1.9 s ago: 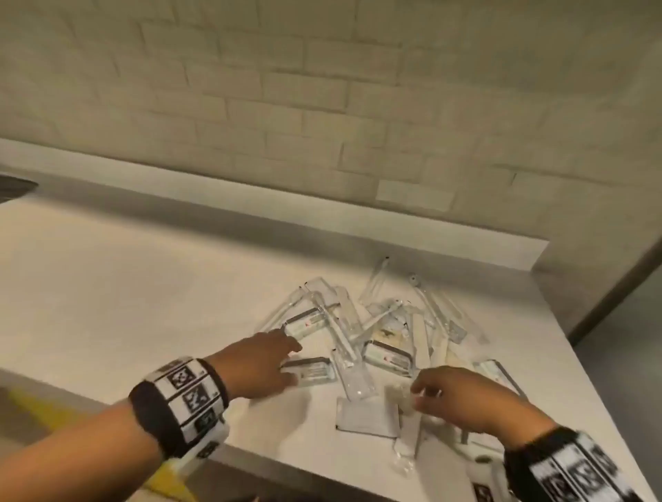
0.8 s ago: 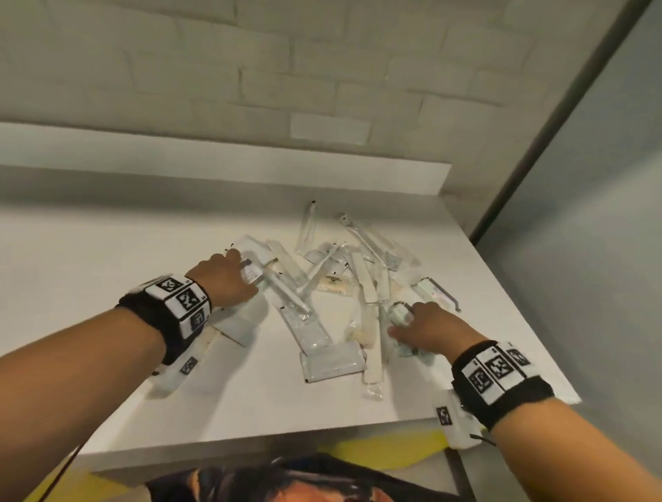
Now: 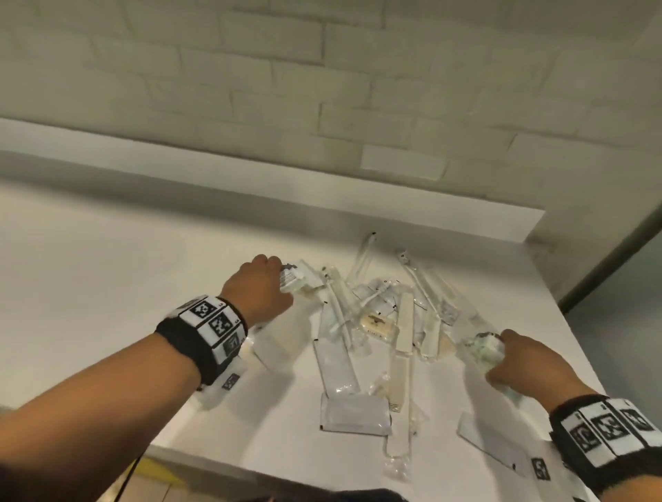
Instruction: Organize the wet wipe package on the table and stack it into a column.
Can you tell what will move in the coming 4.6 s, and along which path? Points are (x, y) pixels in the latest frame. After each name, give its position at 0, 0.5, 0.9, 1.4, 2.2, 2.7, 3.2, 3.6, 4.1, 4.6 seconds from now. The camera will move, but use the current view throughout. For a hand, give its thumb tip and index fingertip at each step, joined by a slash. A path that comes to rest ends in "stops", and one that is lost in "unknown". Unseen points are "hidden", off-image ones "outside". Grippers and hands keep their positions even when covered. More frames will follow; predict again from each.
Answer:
teal wet wipe pack: (291, 277) (297, 302) (207, 274) (187, 254) (195, 285) (188, 288) (181, 296) stops
teal wet wipe pack: (296, 284) (303, 309) (213, 284) (204, 259) (219, 255) (214, 275) (209, 284) (211, 290) stops
teal wet wipe pack: (484, 349) (386, 272) (259, 266) (274, 251) (270, 252) (267, 252) (246, 281) (235, 275) (238, 281) (239, 282)
teal wet wipe pack: (481, 356) (386, 280) (257, 271) (273, 261) hidden hidden hidden hidden (261, 238) (254, 268)
teal wet wipe pack: (494, 367) (380, 281) (239, 268) (220, 245) (220, 245) (220, 245) (220, 245) (220, 245) (220, 245) (240, 245)
left hand: (288, 292)/(279, 269) (299, 318)/(294, 293) (206, 304)/(219, 273) (205, 252)/(208, 252) (212, 288)/(219, 251) (213, 293)/(227, 263) (212, 286)/(221, 280) (213, 284)/(231, 255) (222, 278)/(234, 270) (222, 280)/(234, 264)
right hand: (492, 379)/(499, 354) (381, 301)/(391, 275) (268, 278)/(273, 257) (220, 305)/(215, 258) (241, 271)/(245, 258) (260, 269)/(281, 241) (248, 277)/(252, 271) (250, 269)/(241, 268) (265, 251)/(275, 243) (263, 264)/(263, 260)

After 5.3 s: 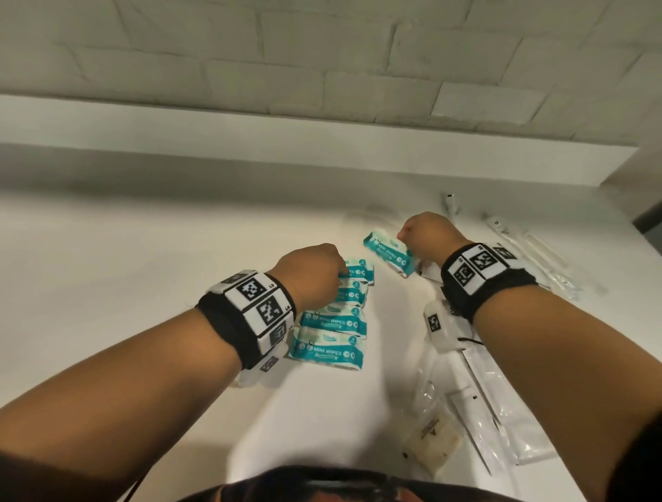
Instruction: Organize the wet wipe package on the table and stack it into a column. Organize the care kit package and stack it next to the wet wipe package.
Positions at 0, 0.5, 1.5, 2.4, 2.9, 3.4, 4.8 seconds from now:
teal wet wipe pack: (327, 349) (327, 349) (345, 314) (330, 206) (330, 212) (329, 216) (336, 226)
teal wet wipe pack: (334, 321) (334, 321) (353, 293) (334, 201) (330, 200) (327, 200) (337, 209)
teal wet wipe pack: (349, 294) (349, 294) (356, 271) (339, 184) (330, 190) (328, 189) (333, 193)
teal wet wipe pack: (356, 271) (355, 271) (341, 249) (341, 175) (330, 177) stops
teal wet wipe pack: (390, 252) (353, 249) (339, 228) (339, 163) (329, 162) stops
left hand: (332, 275)/(348, 268) (334, 278)/(349, 270) (341, 327)/(363, 255) (354, 183)/(331, 150) (300, 126)/(337, 159) (288, 142)/(322, 164) (337, 195)/(344, 199)
right hand: (403, 232)/(404, 238) (363, 249)/(353, 232) (357, 232)/(346, 234) (368, 162)/(364, 151) (357, 146)/(343, 158) (330, 212)/(334, 187) (409, 247)/(406, 223)

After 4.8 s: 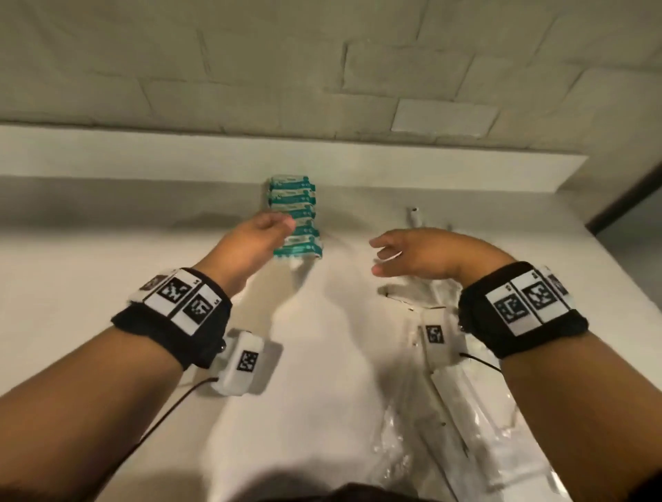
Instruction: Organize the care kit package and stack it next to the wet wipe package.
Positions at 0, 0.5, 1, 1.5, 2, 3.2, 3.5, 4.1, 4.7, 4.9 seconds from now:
bunch of white care kit sachets: hidden (501, 453) (501, 453) (535, 372) (515, 457) (570, 273) (518, 284) (541, 291) (598, 260) outside
left hand: (291, 220)/(298, 224) (422, 387)/(411, 378) (436, 319)/(422, 295) (448, 348)/(447, 342) (445, 375)/(442, 341) (438, 250)/(416, 246) (427, 307)/(410, 275) (436, 306)/(425, 293) (487, 270)/(467, 272) (501, 256)/(504, 259)
right hand: (368, 271)/(367, 243) (515, 437)/(491, 419) (499, 407)/(490, 345) (541, 388)/(534, 369) (539, 436)/(505, 423) (572, 297)/(568, 286) (524, 304)/(516, 280) (544, 317)/(539, 290) (584, 276)/(582, 259) (635, 261)/(627, 240)

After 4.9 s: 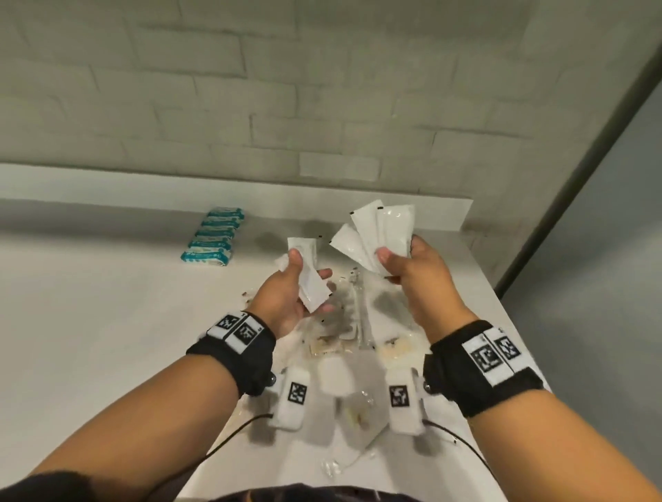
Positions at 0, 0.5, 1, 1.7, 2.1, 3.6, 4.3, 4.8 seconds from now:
bunch of white care kit sachets: (376, 235) (316, 256) (260, 235) (219, 241) (215, 237) (230, 238) (209, 240) (276, 247)
left hand: (296, 247)/(318, 256) (327, 263)/(338, 261) (282, 244)/(289, 239) (232, 263)/(232, 259) (231, 244)/(246, 242) (242, 268)/(250, 261) (231, 237)/(243, 247) (237, 252)/(238, 238)
right hand: (381, 251)/(380, 237) (329, 265)/(340, 270) (311, 247)/(288, 237) (252, 271)/(284, 212) (263, 255)/(274, 250) (244, 276)/(249, 263) (256, 262)/(243, 245) (280, 242)/(278, 227)

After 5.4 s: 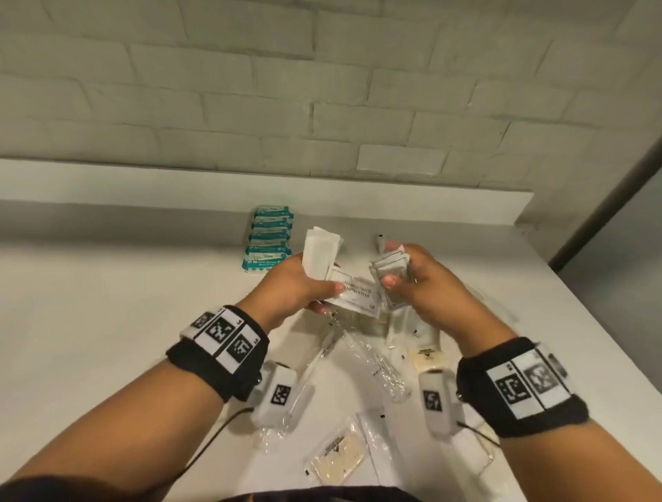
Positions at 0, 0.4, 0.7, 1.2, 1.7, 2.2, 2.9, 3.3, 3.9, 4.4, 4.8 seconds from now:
bunch of white care kit sachets: (391, 275) (390, 282) (391, 261) (405, 291) (391, 287) (411, 278) (367, 284) (361, 290) (343, 276) (355, 277) (355, 292)
left hand: (344, 287)/(337, 270) (336, 270)/(349, 264) (336, 251)/(355, 273) (331, 262)/(326, 255) (331, 241)/(339, 259) (349, 295)/(345, 267) (354, 250)/(377, 257) (357, 257)/(376, 249) (357, 247)/(369, 254) (375, 249)/(392, 270) (371, 263)/(382, 273)
right hand: (384, 275)/(376, 255) (373, 283)/(381, 254) (372, 263)/(375, 247) (399, 282)/(395, 269) (384, 281)/(389, 259) (408, 268)/(404, 253) (356, 271)/(357, 257) (357, 262)/(365, 266) (371, 245)/(385, 247) (344, 332)/(360, 209) (343, 334)/(352, 218)

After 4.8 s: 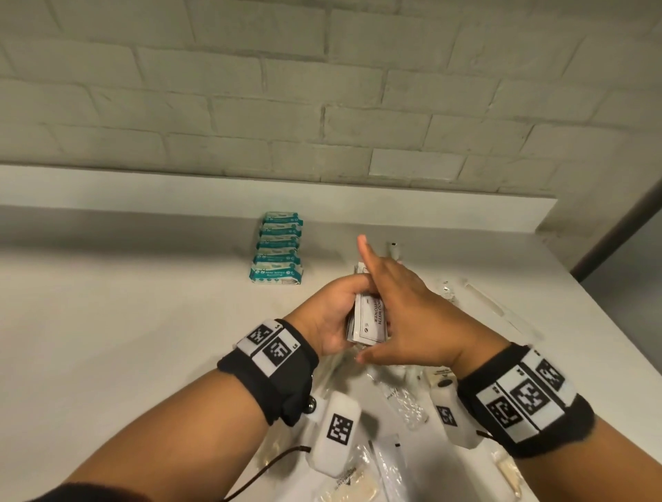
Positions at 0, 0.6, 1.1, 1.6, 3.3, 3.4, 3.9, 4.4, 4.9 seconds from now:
bunch of white care kit sachets: (368, 311) (338, 251) (354, 263) (354, 268) (341, 225) stops
white care kit sachet: (391, 471) (391, 471) (391, 471) (391, 471) (391, 471) (391, 471) (391, 471) (416, 461) (449, 421)
toothbrush in clear wrapper: (377, 374) (377, 374) (377, 374) (377, 374) (377, 374) (377, 374) (377, 374) (397, 391) (425, 348)
left hand: (386, 280)/(399, 292) (338, 231)/(348, 224) (339, 241)/(334, 247) (341, 277)/(335, 251) (326, 206)/(323, 211) (323, 198)/(322, 202) (308, 296)/(310, 288) (380, 398)/(382, 399) (437, 348)/(441, 349)
right hand: (356, 359)/(367, 233) (360, 252)/(347, 271) (363, 259)/(362, 265) (364, 290)/(371, 265) (371, 225)/(369, 223) (378, 221)/(374, 223) (406, 326)/(395, 312) (393, 474)/(445, 465) (452, 423)/(445, 411)

